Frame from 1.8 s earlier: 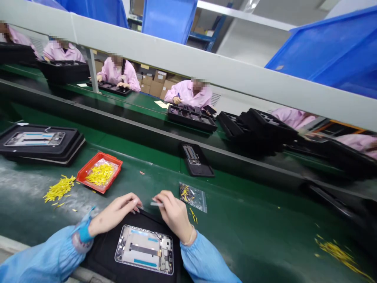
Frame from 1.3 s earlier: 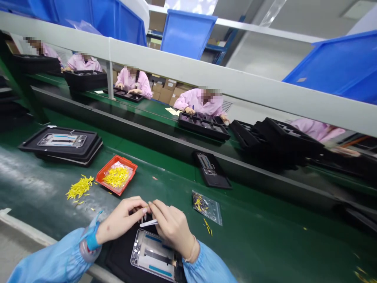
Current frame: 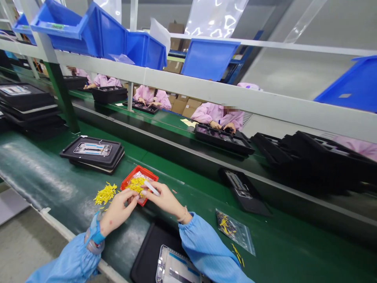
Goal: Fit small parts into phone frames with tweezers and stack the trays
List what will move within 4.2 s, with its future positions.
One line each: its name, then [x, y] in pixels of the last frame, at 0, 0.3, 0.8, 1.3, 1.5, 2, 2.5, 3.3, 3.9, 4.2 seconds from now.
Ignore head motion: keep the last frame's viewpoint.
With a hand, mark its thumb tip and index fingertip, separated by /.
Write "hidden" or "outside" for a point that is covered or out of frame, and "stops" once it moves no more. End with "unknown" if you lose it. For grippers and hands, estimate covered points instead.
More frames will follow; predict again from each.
white tweezers: [151, 188] [151, 193] [164, 193] [169, 193] [178, 197] [219, 227] [217, 254] [233, 273] [227, 270] [228, 270]
small thin metallic part: [140, 195] [142, 198] [150, 195] [165, 202] [172, 205] [191, 215] [201, 241] [213, 282] hidden hidden
left hand: [137, 197]/[140, 202] [141, 199]/[145, 204] [148, 198]/[150, 191] [138, 186]/[142, 182] [136, 180]/[139, 179] [181, 227]/[179, 224] [207, 244]/[199, 243] [189, 266]/[192, 273] stops
right hand: [142, 192]/[140, 190] [144, 196]/[144, 199] [155, 194]/[154, 197] [161, 195]/[159, 199] [169, 197]/[167, 201] [207, 220]/[199, 224] [208, 248]/[196, 248] [241, 267]/[226, 271] [219, 271]/[214, 266] [217, 270]/[215, 270]

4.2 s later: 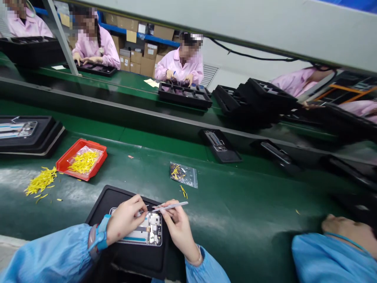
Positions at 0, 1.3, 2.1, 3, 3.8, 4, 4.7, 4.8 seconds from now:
white tweezers: [171, 205] [183, 210] [167, 207] [162, 208] [161, 215] stops
right hand: [161, 208]/[162, 208] [172, 211]/[172, 206] [159, 210]/[162, 206] [156, 211]/[156, 207] [153, 216]/[150, 213] [153, 215]/[151, 212] stops

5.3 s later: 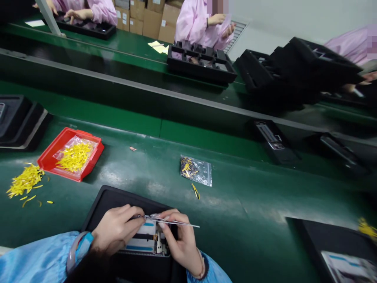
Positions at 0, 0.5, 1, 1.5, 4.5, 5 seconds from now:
white tweezers: [174, 222] [172, 222] [173, 224] [173, 221] [180, 211] [185, 210]
right hand: [164, 223]/[165, 221] [164, 224]/[164, 221] [163, 224]/[163, 224] [163, 223]/[164, 222] [173, 219]/[173, 204] [178, 212]/[178, 203]

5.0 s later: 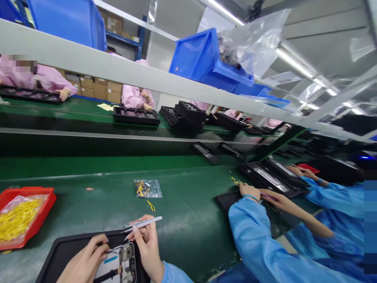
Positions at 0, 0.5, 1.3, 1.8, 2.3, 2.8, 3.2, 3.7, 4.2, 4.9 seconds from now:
white tweezers: [143, 224] [144, 223] [144, 225] [145, 231] [132, 236] [131, 235] [131, 235] [128, 238] [140, 241] [133, 243]
left hand: [98, 252]/[110, 252] [96, 255]/[110, 250] [93, 263]/[110, 254] [101, 255]/[110, 245] [98, 267]/[107, 262] [98, 267]/[107, 262] [99, 265]/[106, 262] [99, 268]/[106, 261] [98, 269]/[106, 260] [99, 266]/[108, 259]
right hand: [136, 226]/[138, 222] [136, 226]/[140, 222] [136, 229]/[141, 224] [134, 240]/[138, 228] [122, 246]/[125, 239] [121, 245]/[124, 239] [120, 246]/[125, 238] [119, 248]/[118, 245] [125, 247]/[126, 243] [123, 251]/[123, 246]

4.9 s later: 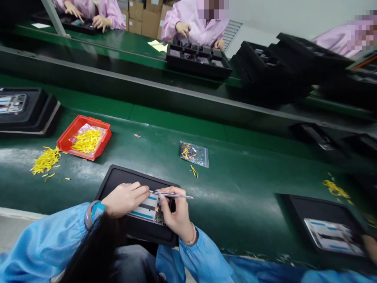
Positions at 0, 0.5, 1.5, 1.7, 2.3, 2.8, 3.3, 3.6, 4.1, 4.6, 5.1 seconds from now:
white tweezers: [173, 195] [175, 194] [170, 196] [174, 199] [179, 202] [171, 202] [168, 204] [172, 206] [191, 190] [189, 187] [188, 187]
left hand: [141, 195]/[147, 194] [143, 196]/[149, 193] [143, 196]/[149, 193] [143, 196]/[149, 193] [144, 196]/[150, 194] [146, 196]/[150, 195] [146, 195]/[150, 195] [146, 194]/[151, 194] [142, 192]/[151, 193] [134, 194]/[148, 192] [134, 194]/[148, 191]
right hand: [163, 197]/[164, 193] [164, 195]/[167, 193] [161, 196]/[159, 194] [164, 198]/[164, 196] [165, 199]/[165, 201] [164, 201]/[160, 203] [162, 201]/[156, 200] [164, 202]/[160, 204] [178, 190]/[186, 188] stops

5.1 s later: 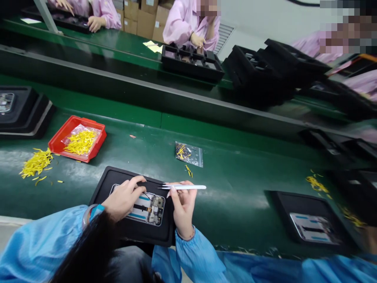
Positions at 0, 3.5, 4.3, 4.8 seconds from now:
white tweezers: [183, 187] [193, 121] [203, 168] [187, 164]
black foam tray with white label: [11, 105] hidden hidden [144, 203]
silver phone frame with blue strips: [6, 102] hidden hidden [145, 200]
small yellow-backed strip: [188, 171] [188, 171] [193, 169] [171, 164]
right hand: [174, 188]/[181, 185] [181, 125]/[183, 127] [192, 172]/[195, 176] [171, 168]/[173, 167]

